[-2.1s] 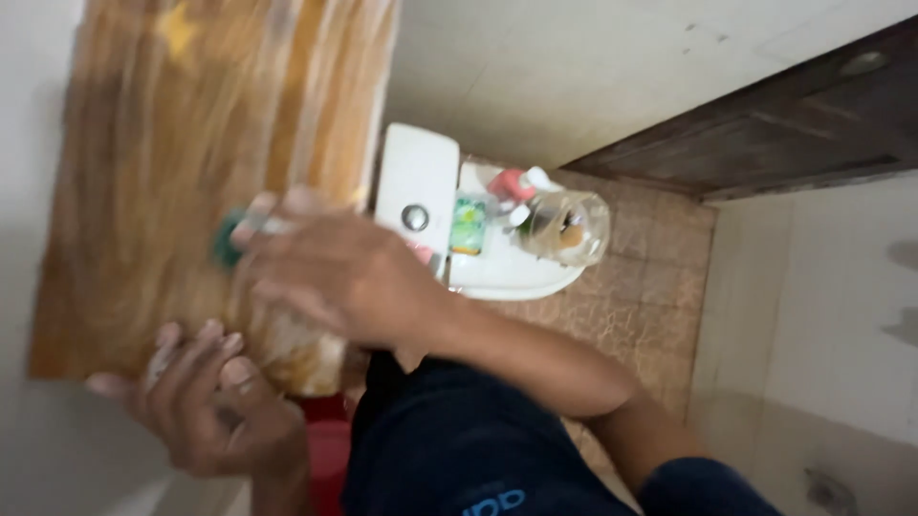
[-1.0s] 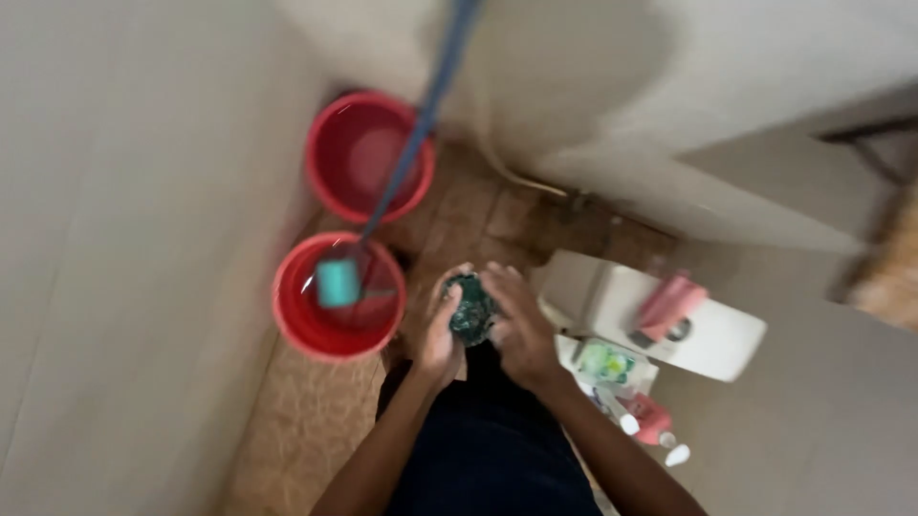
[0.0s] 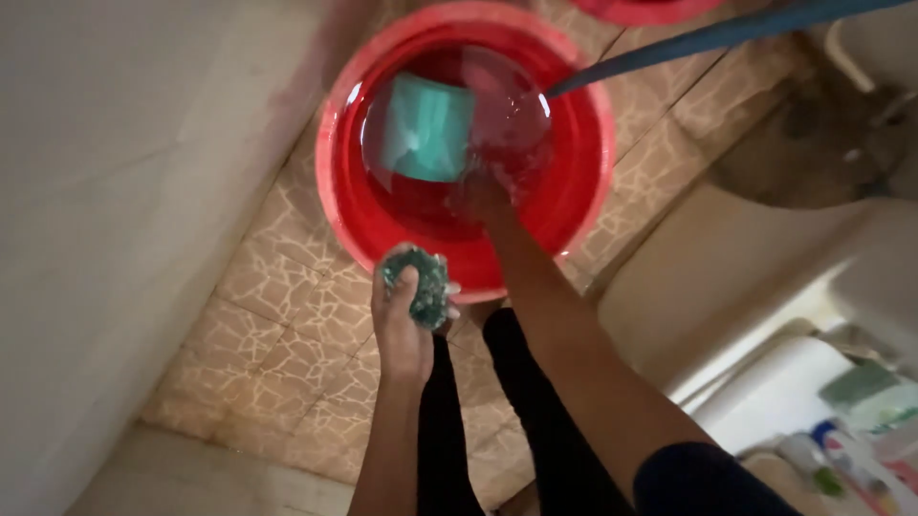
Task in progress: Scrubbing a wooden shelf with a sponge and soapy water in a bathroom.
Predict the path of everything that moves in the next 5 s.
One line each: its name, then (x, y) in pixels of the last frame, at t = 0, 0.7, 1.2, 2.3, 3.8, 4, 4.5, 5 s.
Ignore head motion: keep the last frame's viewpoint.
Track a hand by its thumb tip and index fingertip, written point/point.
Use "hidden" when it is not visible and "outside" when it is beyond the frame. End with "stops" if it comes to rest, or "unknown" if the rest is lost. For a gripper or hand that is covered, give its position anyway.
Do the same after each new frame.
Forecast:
dark green scouring sponge: (417, 285) (403, 357) outside outside outside outside outside outside
teal plastic water dipper: (429, 129) (439, 213) outside outside outside outside outside (523, 331)
left hand: (410, 270)/(410, 250) (383, 334)/(383, 317) outside/(757, 489) outside outside outside outside outside
right hand: (446, 232)/(455, 217) (465, 238)/(463, 250) outside unknown

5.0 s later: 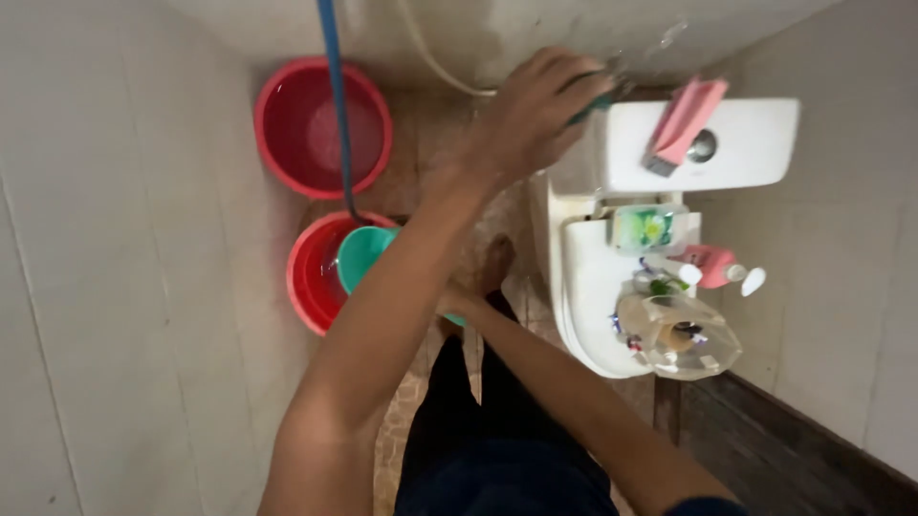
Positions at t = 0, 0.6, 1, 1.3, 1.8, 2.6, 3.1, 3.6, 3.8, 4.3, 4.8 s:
dark green scouring sponge: (591, 100) (560, 171) outside outside outside outside outside outside outside outside outside
teal plastic water dipper: (367, 259) (403, 255) (403, 255) (403, 255) hidden hidden hidden hidden hidden hidden hidden
left hand: (587, 119)/(609, 80) (583, 123)/(574, 104) outside outside outside outside outside unknown
right hand: (427, 287)/(427, 288) (605, 131)/(545, 110) outside outside outside outside outside outside outside outside outside

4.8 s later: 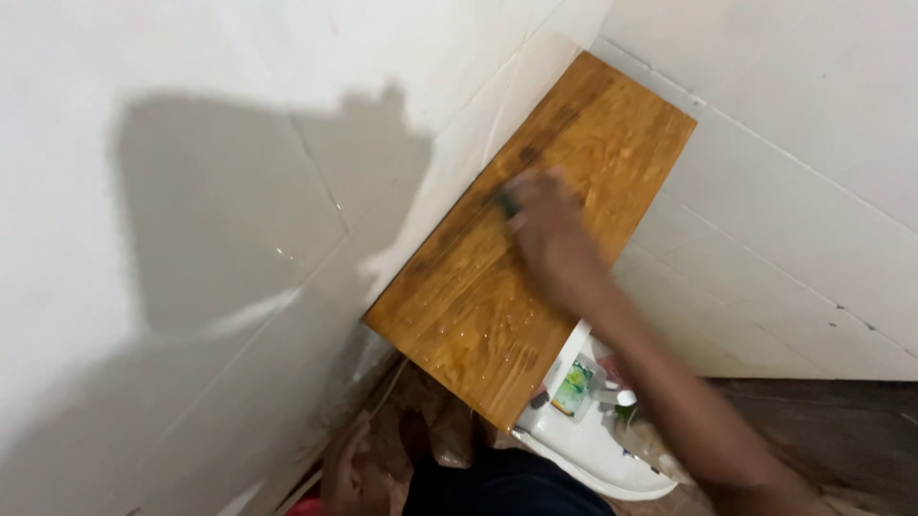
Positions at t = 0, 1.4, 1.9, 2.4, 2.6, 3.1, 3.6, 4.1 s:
dark green scouring sponge: (512, 201) (567, 144) (531, 148) (496, 282) (644, 115) (633, 89) (584, 94) (627, 75)
left hand: (365, 448)/(369, 434) (374, 418)/(374, 406) (474, 422)/(473, 386) (464, 341)/(460, 299) (481, 317)/(471, 270) (465, 316)/(468, 296) (454, 313)/(459, 295) (449, 329)/(451, 310)
right hand: (520, 220)/(515, 185) (554, 162)/(550, 155) (535, 165)/(536, 168) (518, 280)/(504, 258) (632, 126)/(628, 112) (625, 109)/(616, 104) (584, 118)/(576, 95) (619, 86)/(617, 81)

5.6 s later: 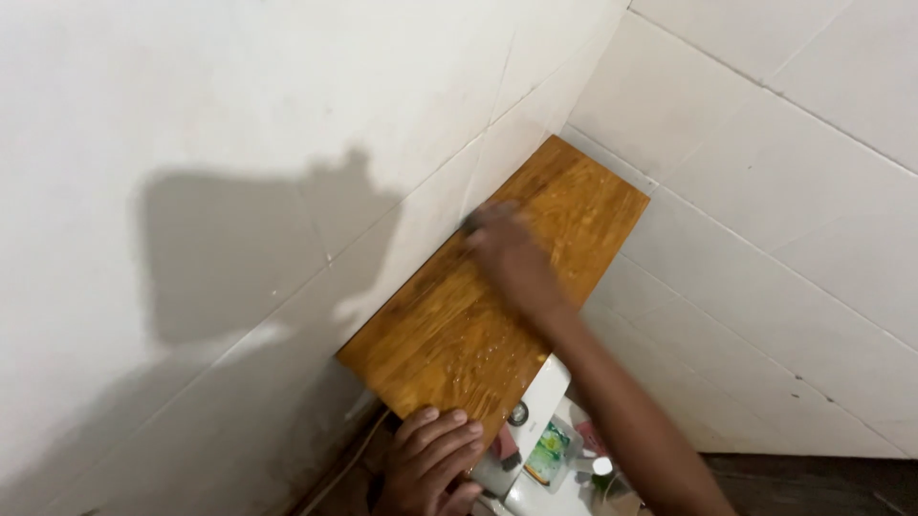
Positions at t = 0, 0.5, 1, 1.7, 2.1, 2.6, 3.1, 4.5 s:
dark green scouring sponge: (476, 222) (435, 290) (368, 353) (505, 325) (450, 391) (406, 397) (412, 367) (532, 250)
right hand: (482, 244)/(483, 220) (437, 321)/(433, 311) (409, 372)/(388, 348) (509, 353)/(493, 333) (479, 400)/(456, 374) (448, 400)/(418, 372) (449, 375)/(423, 358) (575, 252)/(561, 239)

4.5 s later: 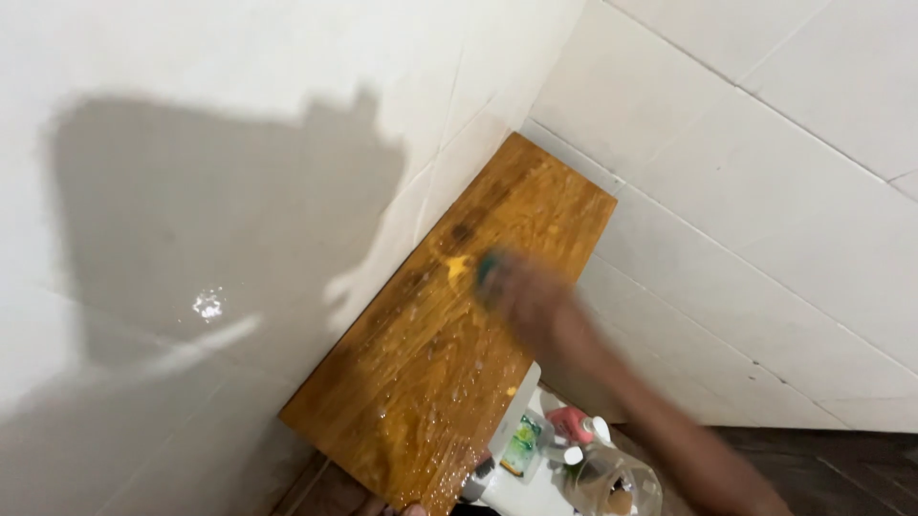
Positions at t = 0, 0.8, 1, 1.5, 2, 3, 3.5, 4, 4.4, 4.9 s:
dark green scouring sponge: (489, 274) (539, 195) (507, 209) (535, 160) (511, 181) (363, 462) (396, 440) (416, 385) (522, 204) (528, 173)
right hand: (535, 276)/(520, 262) (554, 217)/(542, 208) (517, 222)/(501, 220) (533, 175)/(530, 156) (518, 196)/(511, 182) (417, 430)/(402, 399) (429, 456)/(399, 437) (438, 429)/(414, 406) (522, 234)/(515, 208) (521, 179)/(519, 163)

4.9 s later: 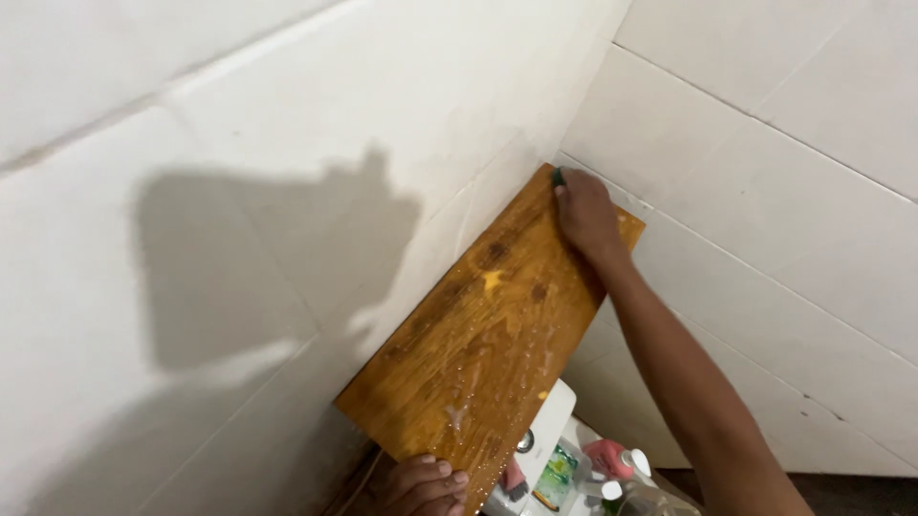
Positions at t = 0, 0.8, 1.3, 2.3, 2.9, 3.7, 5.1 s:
dark green scouring sponge: (561, 179) (381, 435) (416, 425) (510, 209) (547, 199) (514, 221) (410, 342)
left hand: (455, 502)/(454, 492) (319, 503)/outside outside/(436, 503) (407, 441)/(366, 402) (407, 433)/(357, 400) (409, 446)/(357, 406) (401, 476)/(411, 444)
right hand: (555, 185)/(553, 171) (403, 464)/(384, 437) (445, 476)/(420, 454) (514, 233)/(503, 214) (546, 222)/(545, 201) (514, 242)/(503, 231) (422, 371)/(410, 352)

